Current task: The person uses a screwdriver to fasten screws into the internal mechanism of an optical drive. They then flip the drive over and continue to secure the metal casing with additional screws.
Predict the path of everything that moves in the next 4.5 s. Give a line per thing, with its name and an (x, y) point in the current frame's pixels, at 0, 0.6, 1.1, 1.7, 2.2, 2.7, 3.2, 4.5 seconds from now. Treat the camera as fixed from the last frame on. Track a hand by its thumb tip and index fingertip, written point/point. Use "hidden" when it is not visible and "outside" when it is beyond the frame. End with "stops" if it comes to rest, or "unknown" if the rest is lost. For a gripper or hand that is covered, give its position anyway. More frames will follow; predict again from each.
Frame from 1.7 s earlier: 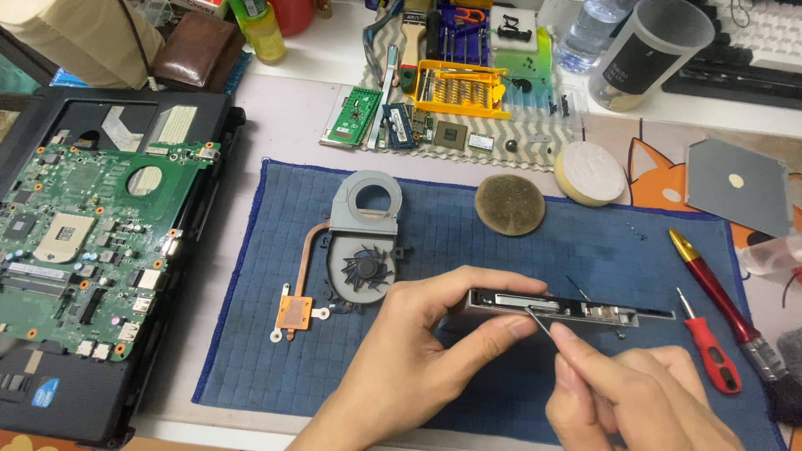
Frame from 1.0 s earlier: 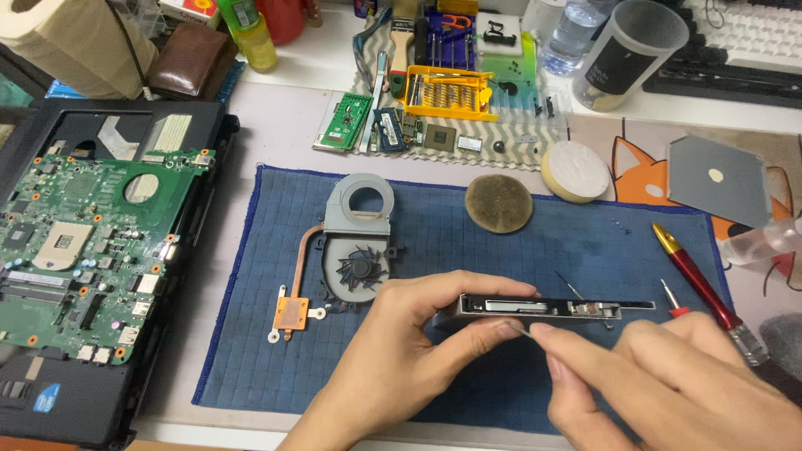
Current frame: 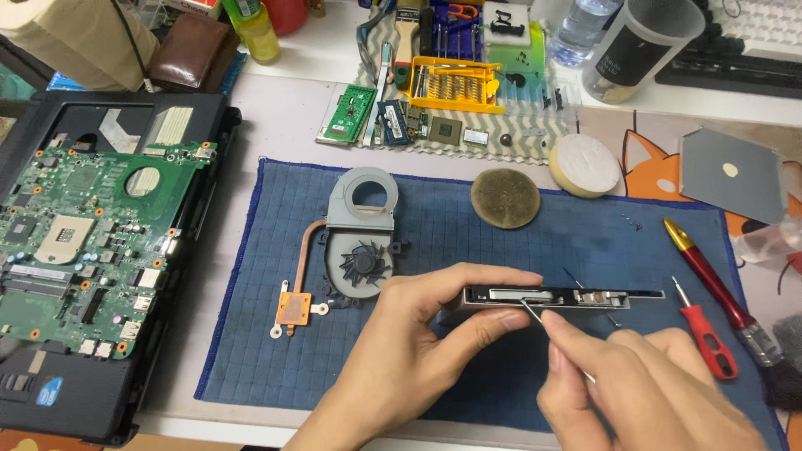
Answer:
slim optical drive: (551, 298) (556, 313) (552, 313) (556, 328) (560, 341) (554, 339) (574, 335) (488, 322)
thin metal pry tool: (535, 314) (539, 329) (532, 332) (528, 353) (519, 370) (517, 366) hidden (686, 292)
left hand: (523, 316)/(537, 284) (526, 326)/(542, 297) (523, 326)/(539, 299) (528, 342)/(547, 313) (529, 360)/(548, 329) (527, 357)/(545, 327) (533, 370)/(551, 340) (435, 335)/(478, 335)
right hand: (567, 349)/(544, 319) (575, 357)/(548, 323) (551, 361)/(546, 333) (550, 372)/(549, 354) (553, 394)/(544, 373) (541, 384)/(543, 364) (720, 332)/(698, 325) (716, 301)/(709, 291)

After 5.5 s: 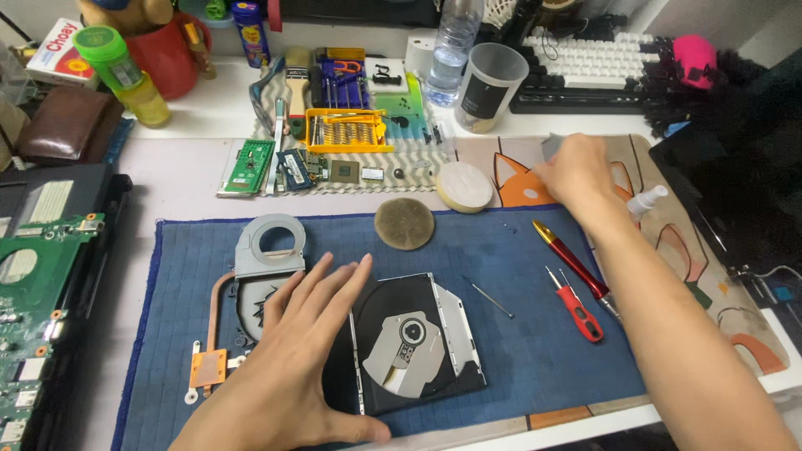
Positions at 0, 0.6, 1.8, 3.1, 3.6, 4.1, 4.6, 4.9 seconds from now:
silver drive cover with label: (554, 148) (494, 245) (417, 337) (413, 335) stops
left hand: (391, 446)/(369, 259) (405, 408)/(346, 240) (398, 418)/(358, 260) (380, 430)/(359, 280) (368, 433)/(346, 268) (373, 444)/(332, 273) (383, 424)/(329, 268) (385, 425)/(312, 261)
right hand: (540, 167)/(554, 178) (592, 245)/(566, 253) (484, 361)/(471, 352) (465, 350)/(461, 308) (468, 357)/(472, 302) (465, 351)/(472, 291) (466, 347)/(476, 295) (460, 344)/(466, 292)

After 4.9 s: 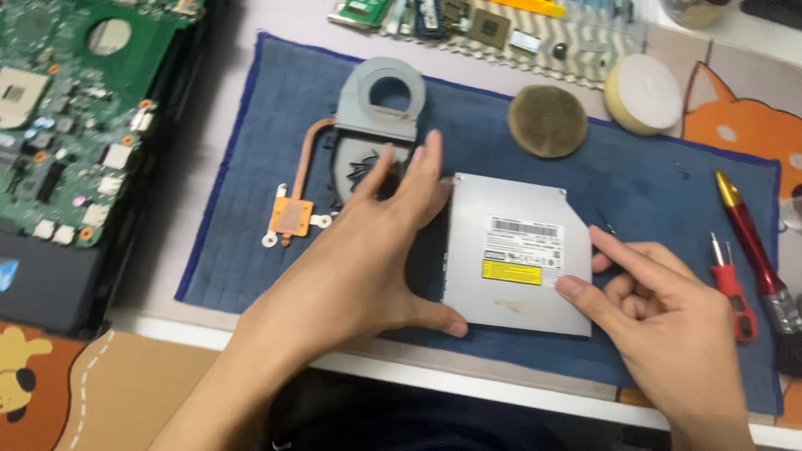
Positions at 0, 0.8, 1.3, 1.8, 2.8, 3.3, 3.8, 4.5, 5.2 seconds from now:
slim optical drive: (516, 258) (524, 258) (528, 257) (525, 257) (506, 251) (518, 258) (529, 270) (553, 281) (568, 282)
silver drive cover with label: (519, 256) (521, 255) (524, 255) (521, 254) (506, 248) (518, 256) (529, 268) (554, 278) (569, 280)
left hand: (464, 342)/(434, 132) (466, 333)/(431, 148) (463, 323)/(463, 172) (450, 343)/(468, 217) (430, 322)/(455, 217) (478, 291)/(434, 222) (472, 286)/(456, 243) (477, 265)/(471, 255) (488, 268)/(486, 248)
right hand: (567, 286)/(594, 230) (572, 280)/(581, 229) (570, 276)/(579, 232) (572, 278)/(584, 227) (478, 286)/(452, 231) (589, 265)/(594, 232) (591, 292)/(610, 253) (634, 305)/(644, 250) (660, 298)/(662, 242)

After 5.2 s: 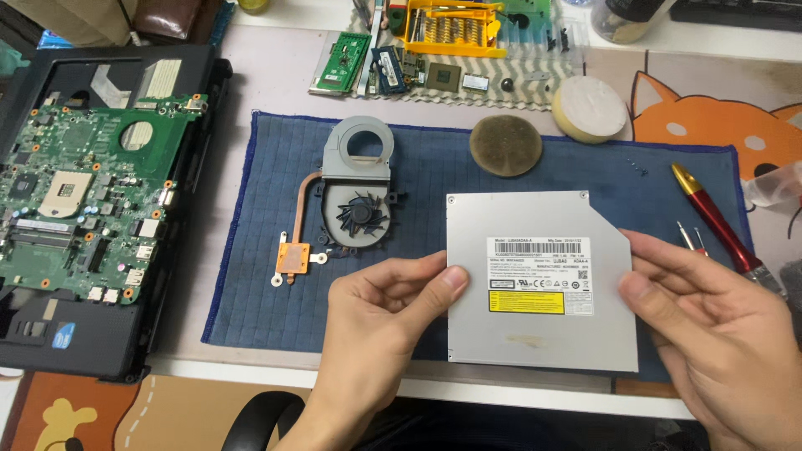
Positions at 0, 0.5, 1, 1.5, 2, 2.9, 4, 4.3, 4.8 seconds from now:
slim optical drive: (539, 283) (486, 269) (492, 272) (485, 275) (489, 281) stops
silver drive cover with label: (539, 281) (486, 267) (492, 269) (486, 273) (489, 279) stops
slim metal precision screwdriver: (579, 231) (579, 231) (637, 234) (708, 130) (636, 147) (560, 215) (572, 177) (607, 170) (589, 194)
left hand: (459, 278)/(459, 262) (447, 262)/(439, 250) (459, 246)/(455, 235) (437, 283)/(432, 256) (444, 298)/(435, 275) (474, 345)/(450, 281) (462, 353)/(452, 283) (464, 351)/(453, 286) (464, 347)/(442, 291)
right hand: (627, 286)/(624, 235) (650, 258)/(647, 234) (636, 262)/(630, 249) (697, 139)/(665, 140) (625, 162)/(624, 169) (541, 220)/(543, 224) (550, 206)/(538, 212) (629, 145)/(583, 169) (572, 205)/(566, 204)

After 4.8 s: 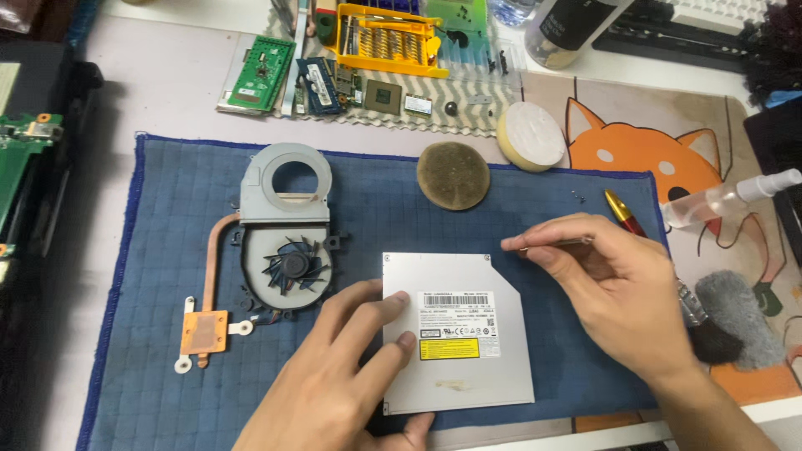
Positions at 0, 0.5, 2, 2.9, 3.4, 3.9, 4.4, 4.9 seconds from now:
slim metal precision screwdriver: (555, 243) (533, 249) (519, 241) (518, 238) (520, 242) (523, 240) (523, 242) (513, 238)
right hand: (533, 249)/(526, 247) (519, 253)/(513, 248) (498, 250)/(504, 249) (486, 252)/(500, 249) (487, 253)/(500, 252) (486, 250)/(502, 249) (486, 251)/(508, 250) (475, 248)/(513, 257)

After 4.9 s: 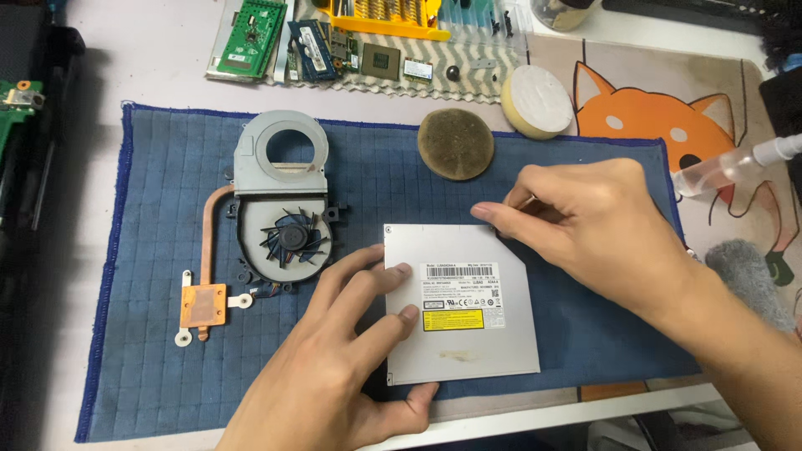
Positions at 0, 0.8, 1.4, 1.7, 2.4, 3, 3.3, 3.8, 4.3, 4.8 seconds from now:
slim optical drive: (460, 303) (463, 309) (464, 309) (463, 309) (480, 319) (477, 313) (480, 310) (473, 311) (464, 301) (451, 293)
silver drive cover with label: (460, 301) (463, 306) (465, 306) (464, 307) (481, 316) (477, 311) (480, 307) (473, 308) (465, 299) (451, 291)
slim metal precision screwdriver: (520, 204) (527, 203) (536, 204) (532, 198) (509, 192) hidden hidden hidden hidden (622, 147)
left hand: (435, 381)/(407, 326) (436, 387)/(411, 323) (439, 390)/(412, 322) (440, 392)/(413, 324) (513, 238)/(488, 151) (527, 228)/(494, 153) (495, 226)/(507, 141) (494, 257)/(473, 142) (472, 263)/(467, 197) (451, 291)/(453, 264)
right hand: (480, 216)/(519, 225) (492, 210)/(516, 236) (488, 220)/(507, 232) (473, 204)/(537, 244) (461, 197)/(540, 227) (520, 221)/(517, 223) (534, 200)/(529, 229) (480, 218)/(526, 223) (580, 166)/(572, 168) (606, 152)/(594, 150)

